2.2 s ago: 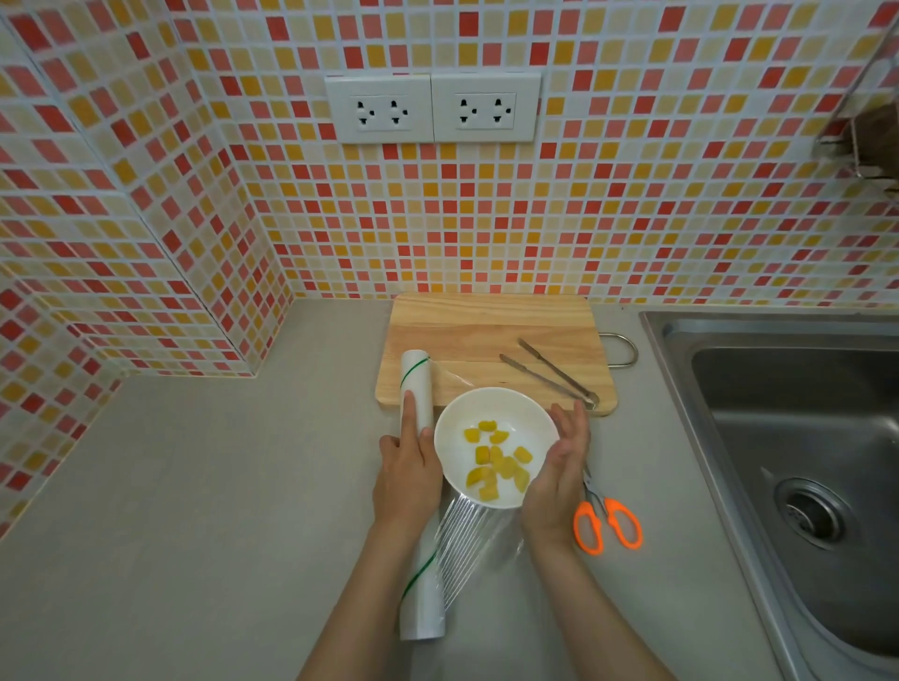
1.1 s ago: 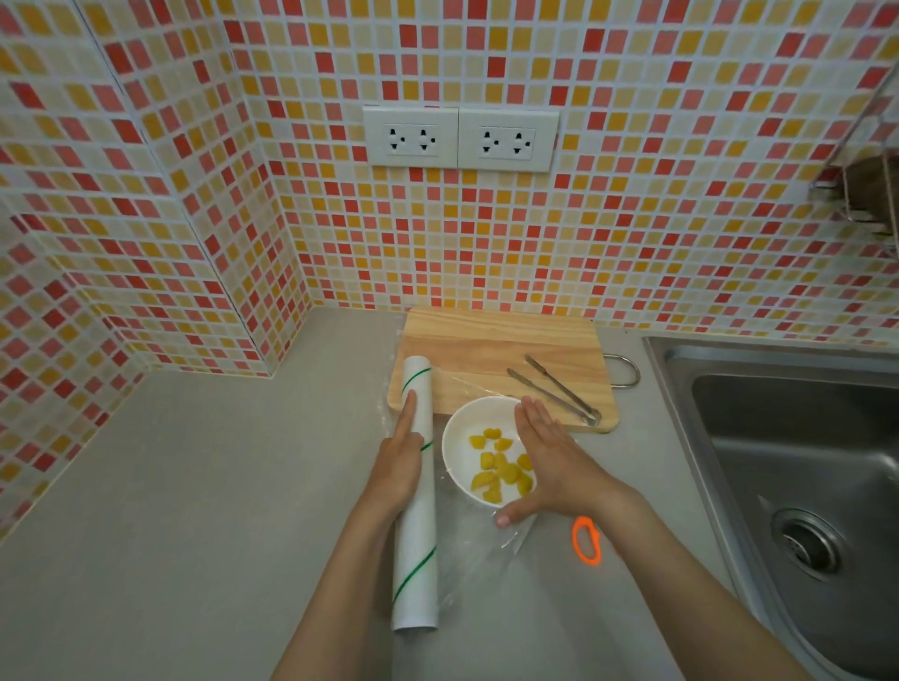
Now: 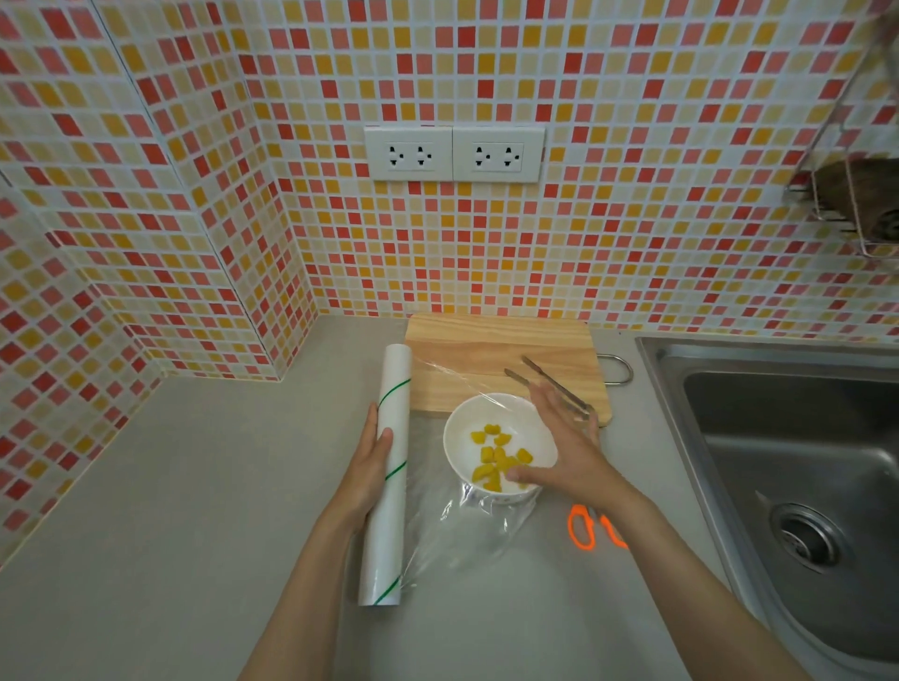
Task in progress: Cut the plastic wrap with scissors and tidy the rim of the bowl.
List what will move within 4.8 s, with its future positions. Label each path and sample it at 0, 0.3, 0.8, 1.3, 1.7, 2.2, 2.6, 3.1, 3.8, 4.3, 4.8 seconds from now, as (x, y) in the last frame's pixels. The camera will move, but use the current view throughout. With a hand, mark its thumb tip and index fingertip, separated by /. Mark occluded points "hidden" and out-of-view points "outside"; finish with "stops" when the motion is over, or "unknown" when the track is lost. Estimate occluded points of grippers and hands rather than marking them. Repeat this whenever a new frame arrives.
white plastic wrap roll with green stripes: (389, 470) (390, 470) (389, 471) (390, 469) (387, 471) (385, 477) (386, 477) (381, 480) (372, 478) (362, 477) (353, 478)
orange-handled scissors: (587, 511) (590, 502) (584, 507) (605, 590) (448, 644) (436, 565) (426, 557) (414, 530) (401, 488) (382, 466) (385, 431)
left hand: (388, 426)/(372, 399) (388, 428)/(371, 404) (383, 429)/(370, 412) (386, 424)/(386, 408) (384, 429)/(387, 415) (380, 433)/(386, 421) (380, 435)/(386, 429) (375, 437)/(387, 431) (365, 433)/(383, 436) (355, 434)/(377, 443) (349, 433)/(374, 439)
right hand: (499, 468)/(527, 381) (595, 503)/(616, 507) (584, 514)/(600, 518) (605, 637)/(606, 603) outside/(438, 658) (399, 585)/(431, 581) (386, 566)/(418, 570) (379, 528)/(414, 558) (370, 472)/(394, 518) (352, 444)/(373, 491) (362, 405)/(377, 448)

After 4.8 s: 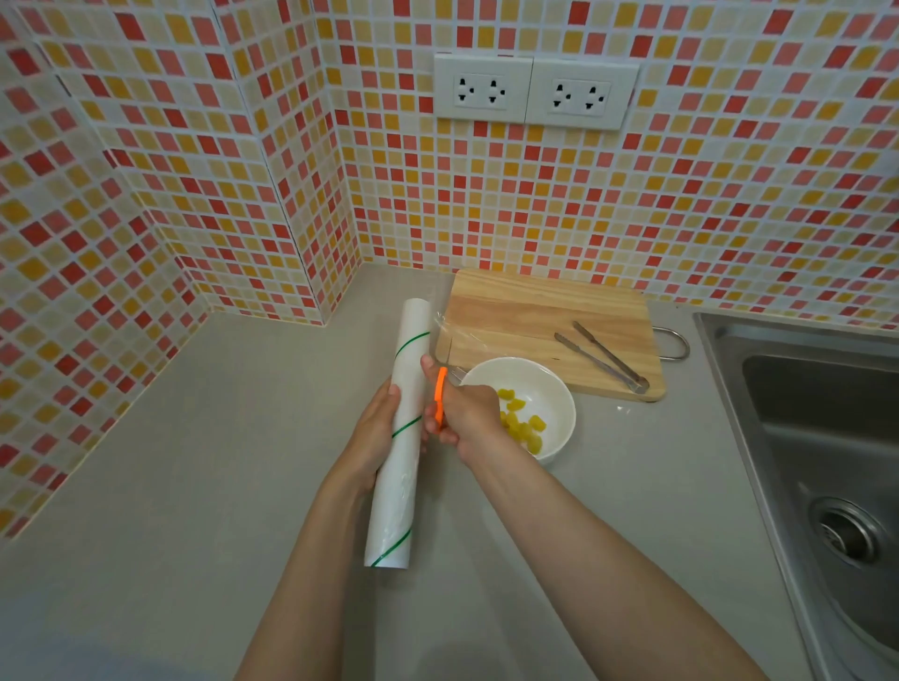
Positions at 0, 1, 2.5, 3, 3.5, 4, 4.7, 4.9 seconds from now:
white plastic wrap roll with green stripes: (403, 428) (370, 451) (390, 437) stops
orange-handled scissors: (441, 385) (442, 335) (627, 458) stops
white bowl with yellow fruit pieces: (520, 410) (520, 410) (519, 399) (539, 430) (533, 427) (527, 435) (537, 429) (536, 427)
left hand: (402, 383)/(425, 392) (367, 406)/(388, 413) (454, 400)/(441, 394) (473, 366)/(484, 405) (469, 374)/(468, 405) (476, 383)/(470, 402) (467, 411)/(472, 391) (463, 409)/(466, 386)
right hand: (419, 357)/(431, 401) (417, 303)/(431, 346) (553, 385)/(572, 362) (599, 392)/(600, 382) (558, 363)/(563, 386) (553, 407)/(546, 396) (590, 381)/(552, 373) (597, 389)/(550, 379)

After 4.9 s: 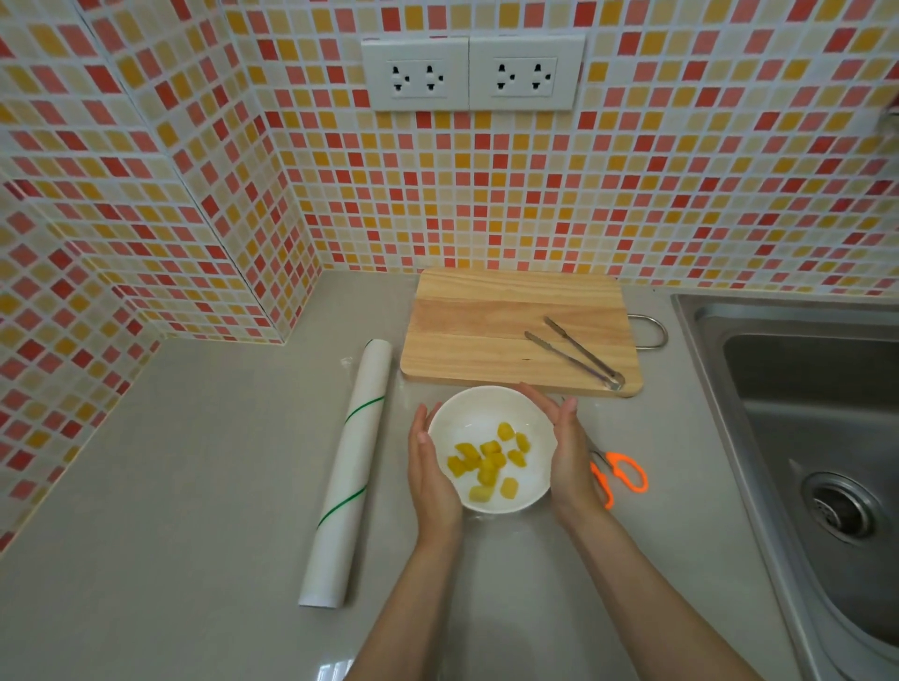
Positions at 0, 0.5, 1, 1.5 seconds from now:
white bowl with yellow fruit pieces: (493, 449) (495, 445) (501, 453) (513, 464)
left hand: (424, 428)/(427, 401) (425, 399)/(460, 393) (426, 430)/(447, 409) (443, 437)/(467, 416)
right hand: (564, 394)/(515, 387) (563, 408)/(519, 402) (570, 404)/(528, 399) (588, 439)/(557, 414)

